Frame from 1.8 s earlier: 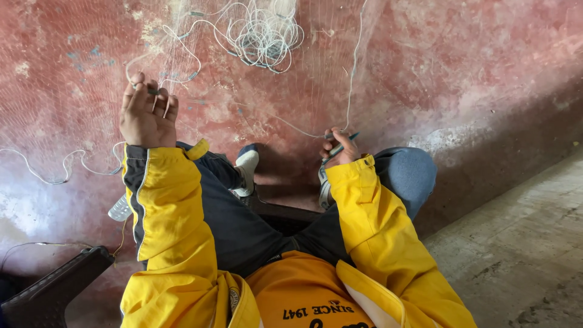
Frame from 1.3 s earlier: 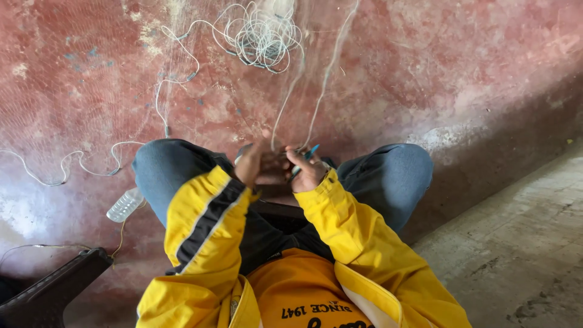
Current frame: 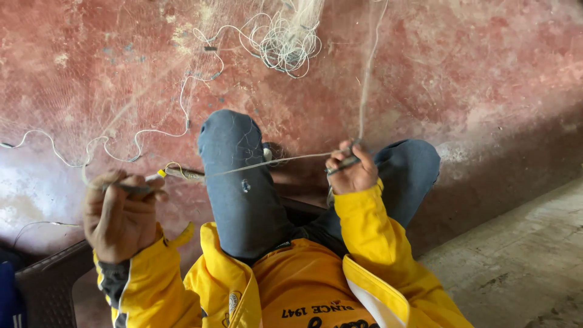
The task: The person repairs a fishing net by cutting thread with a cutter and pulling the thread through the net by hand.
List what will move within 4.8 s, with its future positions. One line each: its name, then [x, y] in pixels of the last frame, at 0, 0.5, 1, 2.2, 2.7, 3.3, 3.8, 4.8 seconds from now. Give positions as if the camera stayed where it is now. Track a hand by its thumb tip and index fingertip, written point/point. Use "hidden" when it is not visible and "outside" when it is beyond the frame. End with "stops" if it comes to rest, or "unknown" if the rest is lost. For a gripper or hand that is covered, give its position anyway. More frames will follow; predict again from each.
fishing net with white edge cord: [255, 114] [307, 147] [333, 144] [317, 159] [323, 154] [316, 145] [315, 148] [305, 143]
teal and white netting needle: [344, 164] [430, 212] [438, 231] [405, 225] [405, 225] [407, 224] [409, 225] [318, 194]
left hand: [114, 190]/[118, 175] [210, 189]/[214, 186] [248, 184]/[248, 190] [213, 192]/[221, 197] [213, 192]/[222, 198] [238, 193]/[240, 190] [241, 182]/[241, 181] [273, 215]/[294, 206]
right hand: [354, 148]/[354, 143] [430, 202]/[432, 192] [438, 217]/[441, 209] [407, 217]/[409, 211] [404, 215]/[407, 210] [414, 212]/[412, 208] [415, 215]/[413, 212] [319, 174]/[311, 167]

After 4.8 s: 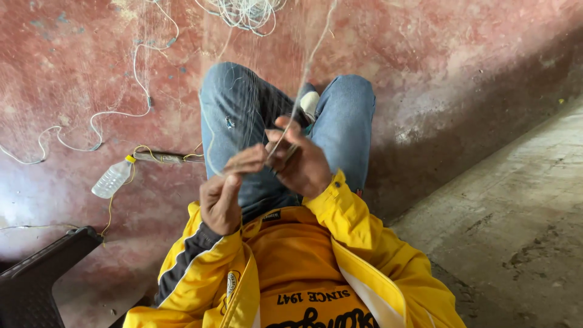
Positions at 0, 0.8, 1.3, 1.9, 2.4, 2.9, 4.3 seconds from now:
fishing net with white edge cord: [264, 91] [271, 110] [289, 116] [286, 114] [282, 111] stops
teal and white netting needle: [290, 151] [391, 163] [395, 178] [386, 178] [388, 175] [385, 176] [360, 142]
left hand: [234, 179]/[259, 166] [154, 157]/[174, 160] [187, 158]/[194, 166] [191, 166]/[190, 159] [196, 164]/[193, 161] [196, 167]/[193, 164] [255, 194]/[268, 187]
right hand: [288, 128]/[278, 122] [396, 150]/[396, 142] [394, 163]/[394, 160] [379, 175]/[386, 168] [372, 169]/[384, 165] [369, 167]/[378, 162] [380, 119]/[363, 115]

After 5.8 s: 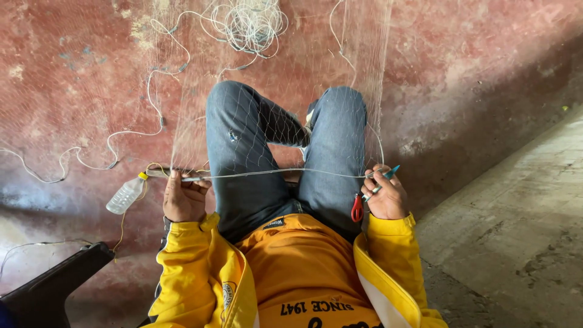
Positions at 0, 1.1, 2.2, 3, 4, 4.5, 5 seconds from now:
fishing net with white edge cord: [282, 109] [280, 118] [283, 116] [224, 121] [237, 120] [276, 116] [284, 127]
teal and white netting needle: [381, 183] [388, 187] [325, 182] [326, 149] [321, 136] [372, 161] [374, 179]
left hand: [172, 172]/[185, 175] [200, 174]/[198, 174] [293, 185]/[299, 160] [167, 216]/[191, 222] [135, 240]/[140, 235] [186, 167]/[188, 162] [185, 168]/[206, 162]
right hand: [376, 174]/[376, 168] [383, 177]/[385, 173] [306, 184]/[305, 178] [333, 127]/[318, 123] [326, 119]/[319, 111] [369, 150]/[368, 146] [371, 170]/[367, 165]

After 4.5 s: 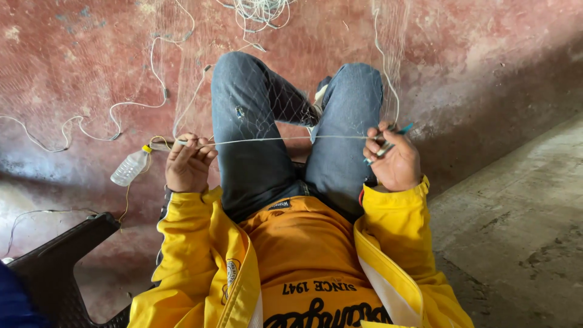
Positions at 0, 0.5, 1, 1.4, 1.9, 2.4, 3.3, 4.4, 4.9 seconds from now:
fishing net with white edge cord: [287, 91] [296, 104] [298, 104] [297, 107] [294, 96] [289, 90] [259, 81] [288, 91] [292, 90]
teal and white netting needle: [388, 144] [387, 163] [385, 164] [388, 168] [384, 165] [383, 170] [310, 157] [385, 157] [395, 170]
left hand: [191, 142]/[193, 137] [190, 144]/[212, 138] [191, 146]/[233, 141] [175, 144]/[190, 154] [192, 145]/[197, 135] [190, 143]/[192, 138] [238, 156]/[259, 150] [195, 147]/[200, 150] [189, 141]/[192, 150]
right hand: [385, 132]/[384, 128] [385, 154]/[381, 148] [380, 155]/[374, 151] [385, 162]/[375, 165] [387, 151]/[380, 148] [379, 155]/[374, 149] [295, 143]/[285, 144] [395, 133]/[387, 127] [407, 154]/[403, 147]

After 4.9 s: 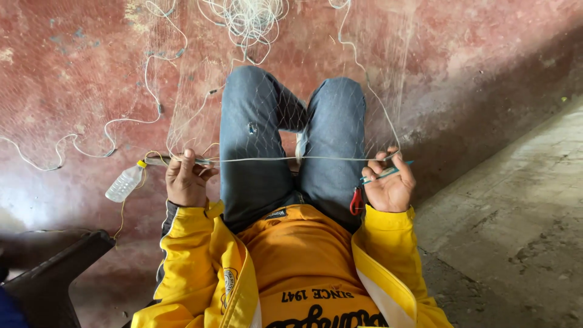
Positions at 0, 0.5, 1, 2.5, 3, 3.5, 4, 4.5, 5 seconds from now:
fishing net with white edge cord: [287, 100] [286, 86] [287, 54] [269, 66] [295, 66] [293, 57] [271, 69] [280, 74] [299, 87]
teal and white netting needle: [386, 172] [382, 172] [381, 144] [326, 140] [327, 141] [308, 143] [314, 95] [364, 123] [384, 164]
left hand: [189, 152]/[192, 160] [187, 134]/[191, 145] [196, 93]/[198, 103] [192, 110]/[198, 109] [170, 108]/[179, 107] [261, 123]/[283, 115] [213, 178]/[231, 178] [167, 141]/[173, 129] [213, 136]/[219, 137]
right hand: [397, 157]/[393, 151] [384, 156]/[379, 153] [382, 132]/[378, 128] [311, 134]/[308, 131] [310, 136]/[305, 134] [300, 122]/[285, 121] [323, 65]/[310, 66] [361, 108]/[358, 102] [382, 150]/[382, 145]

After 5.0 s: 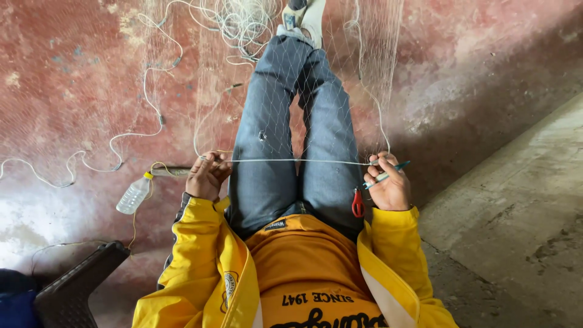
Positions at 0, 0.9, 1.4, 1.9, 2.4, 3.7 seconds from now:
fishing net with white edge cord: [291, 100] [292, 107] [295, 114] [296, 106] [264, 108] [286, 111]
teal and white netting needle: [384, 175] [384, 181] [385, 183] [328, 182] [296, 158] [376, 185]
left hand: [209, 156]/[215, 155] [212, 155]/[213, 167] [206, 159]/[208, 163] [267, 180]/[281, 163] [208, 218]/[238, 212] [193, 171]/[200, 167]
right hand: [381, 160]/[381, 155] [377, 166]/[378, 164] [381, 165]/[383, 164] [309, 184]/[308, 173] [302, 125]/[278, 127] [374, 172]/[377, 166]

